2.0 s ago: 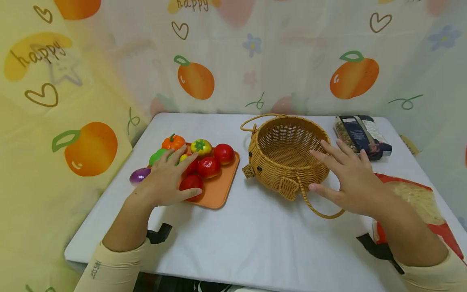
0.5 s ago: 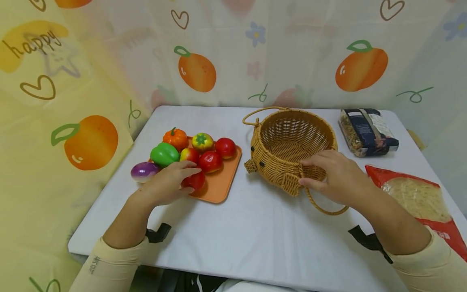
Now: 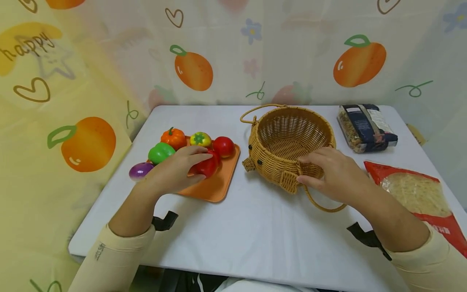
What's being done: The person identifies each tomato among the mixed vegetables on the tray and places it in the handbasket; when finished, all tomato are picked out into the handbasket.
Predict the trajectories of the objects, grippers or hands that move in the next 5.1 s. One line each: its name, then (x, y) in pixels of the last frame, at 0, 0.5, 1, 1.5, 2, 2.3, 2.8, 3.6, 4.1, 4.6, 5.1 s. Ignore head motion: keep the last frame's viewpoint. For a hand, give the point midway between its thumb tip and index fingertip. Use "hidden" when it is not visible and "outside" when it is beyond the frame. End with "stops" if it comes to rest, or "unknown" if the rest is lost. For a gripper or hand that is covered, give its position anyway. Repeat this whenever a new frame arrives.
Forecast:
red tomato: (204, 165) (233, 139) (263, 124) (276, 136) (294, 149) (306, 157) stops
red tomato with yellow-green top: (215, 157) (215, 157) (215, 157) (215, 157) (215, 157) (215, 157) (209, 162) (208, 162) (212, 158) (225, 140) (253, 125)
left hand: (204, 167) (231, 144) (262, 127) (276, 137) (265, 133) (243, 133) (216, 153) (212, 166) (215, 161) (226, 143) (252, 129)

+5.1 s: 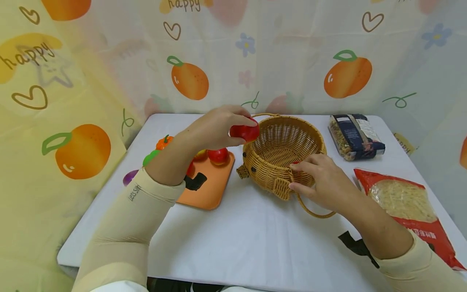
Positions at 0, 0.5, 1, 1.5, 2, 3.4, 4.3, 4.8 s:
red tomato with yellow-green top: (246, 131) (270, 137) (261, 155) (265, 155) stops
red tomato with yellow-green top: (218, 155) (218, 155) (218, 155) (218, 155) (218, 155) (215, 153) (224, 134) (249, 124)
left hand: (246, 135) (270, 141) (270, 147) (251, 141) (230, 143) (219, 155) (225, 133) (249, 125)

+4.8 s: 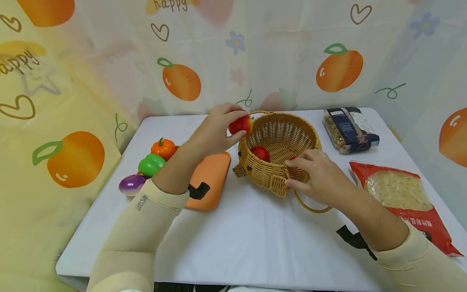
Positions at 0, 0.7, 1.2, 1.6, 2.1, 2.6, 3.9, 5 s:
red tomato with yellow-green top: (240, 125) (263, 144) hidden hidden hidden hidden hidden hidden
red tomato with yellow-green top: (191, 151) (191, 151) (191, 151) (191, 151) (191, 151) (195, 150) (220, 131) (273, 146)
left hand: (243, 124) (265, 139) (245, 131) (219, 134) (199, 144) (197, 149) (222, 132) (275, 144)

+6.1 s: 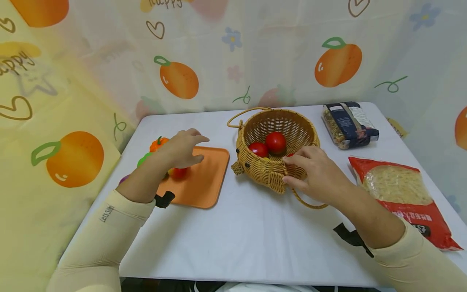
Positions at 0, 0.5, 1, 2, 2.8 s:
red tomato with yellow-green top: (177, 170) (177, 167) (178, 167) (193, 146) (255, 124)
left hand: (202, 150) (181, 163) (180, 167) (196, 149) (254, 129)

